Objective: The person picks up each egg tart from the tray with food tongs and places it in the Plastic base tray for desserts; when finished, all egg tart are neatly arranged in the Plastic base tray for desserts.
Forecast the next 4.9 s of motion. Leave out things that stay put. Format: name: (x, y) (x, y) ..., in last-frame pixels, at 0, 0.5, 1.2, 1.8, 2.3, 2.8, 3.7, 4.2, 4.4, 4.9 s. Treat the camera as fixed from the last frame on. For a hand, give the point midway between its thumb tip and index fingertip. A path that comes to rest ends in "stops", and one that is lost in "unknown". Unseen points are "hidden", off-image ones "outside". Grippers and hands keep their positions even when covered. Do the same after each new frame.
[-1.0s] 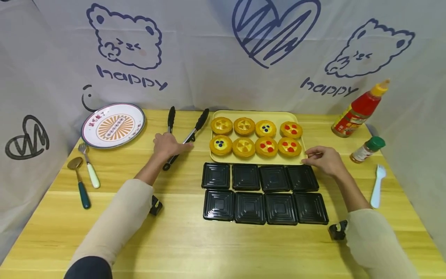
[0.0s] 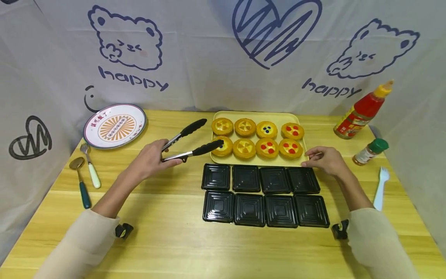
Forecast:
black-tipped metal food tongs: (178, 149) (183, 153) (171, 168) (170, 174) (204, 150) (206, 149) (210, 163) (232, 144) (232, 145) (236, 159)
blueberry egg tart: (222, 146) (222, 146) (215, 163) (215, 175) stops
yellow fruit egg tart: (244, 149) (244, 149) (244, 149) (244, 149) (244, 149) (242, 150) (246, 174) stops
red berry egg tart: (267, 148) (267, 148) (267, 148) (267, 148) (267, 148) (267, 148) (267, 148) (267, 148) (267, 148) (276, 164)
left hand: (176, 154) (183, 154) (171, 168) (171, 173) (203, 154) (205, 155) (211, 165) (231, 149) (231, 150) (231, 163)

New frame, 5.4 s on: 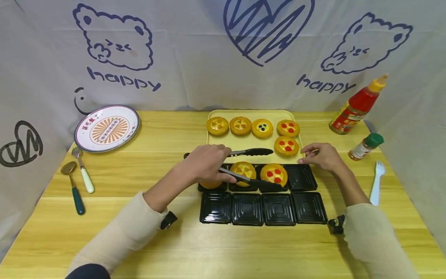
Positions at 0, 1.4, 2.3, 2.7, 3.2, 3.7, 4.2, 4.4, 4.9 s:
black-tipped metal food tongs: (233, 164) (267, 165) (184, 136) (184, 136) (174, 149) (162, 197) (161, 206) (161, 197) (192, 138)
red berry egg tart: (286, 146) (304, 174) stops
yellow fruit egg tart: (217, 126) (217, 126) (217, 126) (218, 126) (219, 136) (218, 198) (216, 207) stops
left hand: (231, 166) (259, 170) (187, 141) (184, 140) (175, 153) (165, 196) (165, 204) (164, 195) (192, 142)

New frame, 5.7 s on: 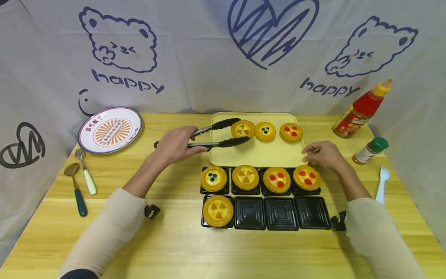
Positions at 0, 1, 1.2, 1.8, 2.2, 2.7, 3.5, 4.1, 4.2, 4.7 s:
black-tipped metal food tongs: (203, 137) (205, 202) (206, 200) (215, 141) (230, 131) (231, 132) (242, 187) (242, 191) (242, 186) (251, 137)
yellow fruit egg tart: (242, 130) (253, 212) stops
blueberry egg tart: (265, 131) (265, 131) (265, 131) (265, 131) (265, 131) (265, 131) (292, 205) (285, 213) stops
left hand: (202, 143) (202, 198) (202, 196) (214, 145) (227, 135) (227, 137) (239, 184) (240, 187) (239, 183) (246, 142)

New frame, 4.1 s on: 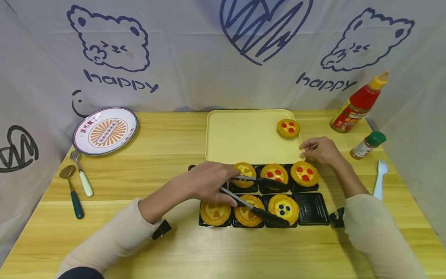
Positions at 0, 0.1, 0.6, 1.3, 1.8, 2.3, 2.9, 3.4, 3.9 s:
black-tipped metal food tongs: (238, 189) (238, 184) (247, 135) (256, 127) (255, 128) (251, 145) (268, 187) (268, 190) (236, 183)
red berry egg tart: (288, 129) (288, 129) (288, 129) (287, 128) (286, 129) (295, 147) (316, 204) stops
left hand: (236, 186) (235, 181) (242, 140) (251, 131) (249, 133) (246, 147) (262, 186) (263, 189) (230, 181)

